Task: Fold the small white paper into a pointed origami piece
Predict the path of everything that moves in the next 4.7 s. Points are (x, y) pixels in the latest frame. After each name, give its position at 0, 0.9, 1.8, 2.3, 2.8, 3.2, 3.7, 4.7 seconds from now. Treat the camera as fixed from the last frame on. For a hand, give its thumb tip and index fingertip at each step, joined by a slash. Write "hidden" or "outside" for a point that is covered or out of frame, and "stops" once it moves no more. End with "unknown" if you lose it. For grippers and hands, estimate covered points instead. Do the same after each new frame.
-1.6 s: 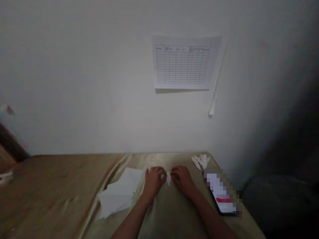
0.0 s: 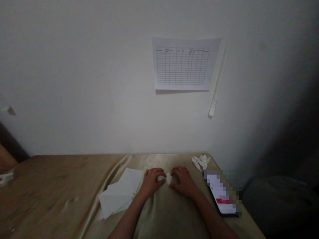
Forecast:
right hand: (171, 186)/(171, 176) (173, 176)/(170, 174) (172, 176)/(170, 173) (171, 176)/(170, 176) (171, 176)/(169, 179) (172, 179)/(170, 179) (170, 180)/(172, 178) (171, 182)/(173, 178)

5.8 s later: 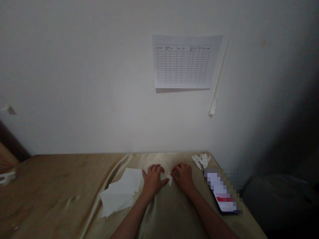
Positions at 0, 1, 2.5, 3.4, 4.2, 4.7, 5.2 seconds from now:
left hand: (166, 179)/(164, 173) (168, 181)/(168, 175) (166, 181)/(169, 174) (168, 182)/(169, 181) (169, 184)/(168, 181) (168, 180)/(169, 176) (168, 179)/(169, 178)
right hand: (172, 173)/(172, 172) (174, 178)/(171, 175) (177, 179)/(172, 177) (172, 185)/(172, 182) (173, 179)/(171, 179) (174, 177)/(172, 177) (174, 179)/(171, 175)

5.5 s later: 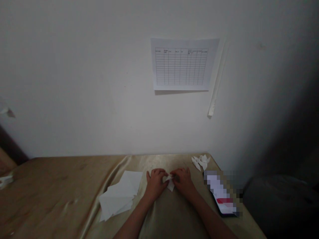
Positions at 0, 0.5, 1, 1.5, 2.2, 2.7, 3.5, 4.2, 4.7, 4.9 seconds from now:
left hand: (167, 181)/(168, 177) (166, 180)/(168, 176) (166, 182)/(168, 175) (165, 180)/(167, 176) (165, 180)/(167, 176) (166, 186)/(167, 176) (169, 192)/(167, 175) (169, 193)/(168, 176) (167, 180)/(168, 175) (167, 179)/(168, 176)
right hand: (175, 179)/(170, 175) (172, 178)/(170, 173) (174, 180)/(170, 173) (174, 183)/(170, 174) (174, 183)/(171, 176) (173, 182)/(170, 176) (173, 179)/(171, 178) (172, 179)/(172, 179) (170, 183)/(170, 183) (170, 184)/(170, 184)

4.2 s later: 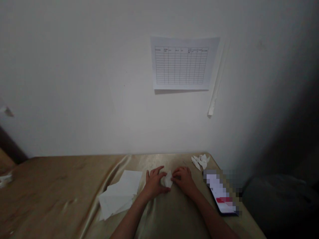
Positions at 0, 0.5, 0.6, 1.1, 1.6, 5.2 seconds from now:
left hand: (169, 193)/(167, 176) (167, 179)/(168, 174) (167, 178)/(168, 175) (167, 176)/(168, 175) (167, 180)/(168, 175) unknown

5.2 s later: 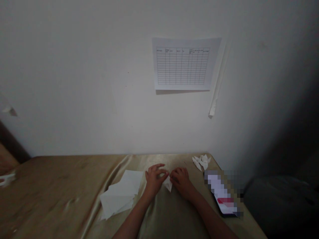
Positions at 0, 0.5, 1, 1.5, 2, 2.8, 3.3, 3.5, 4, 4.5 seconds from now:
small folded white paper: (168, 182) (169, 183) (172, 179) (171, 180) (170, 182) (171, 182) (170, 182) (170, 182) (170, 185) (171, 188)
right hand: (171, 179)/(169, 179) (173, 179)/(172, 179) (176, 176)/(175, 176) (175, 178)/(174, 178) (174, 179)/(173, 179) (169, 185)/(173, 180) (170, 192)/(173, 180) (170, 194)/(173, 180) (172, 180)/(172, 180) (172, 178)/(172, 178)

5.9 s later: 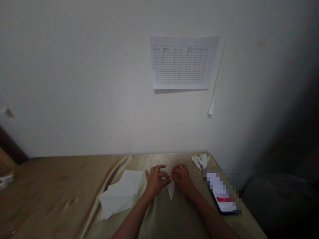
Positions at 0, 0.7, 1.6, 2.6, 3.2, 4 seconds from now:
small folded white paper: (170, 187) (171, 186) (168, 180) stops
left hand: (169, 180)/(169, 180) (169, 181)/(169, 181) (165, 180)/(167, 179) (166, 184)/(170, 179) (166, 183)/(168, 174) (167, 183)/(166, 171)
right hand: (172, 175)/(171, 176) (172, 174)/(172, 175) (171, 181)/(170, 178) (169, 185)/(173, 179) stops

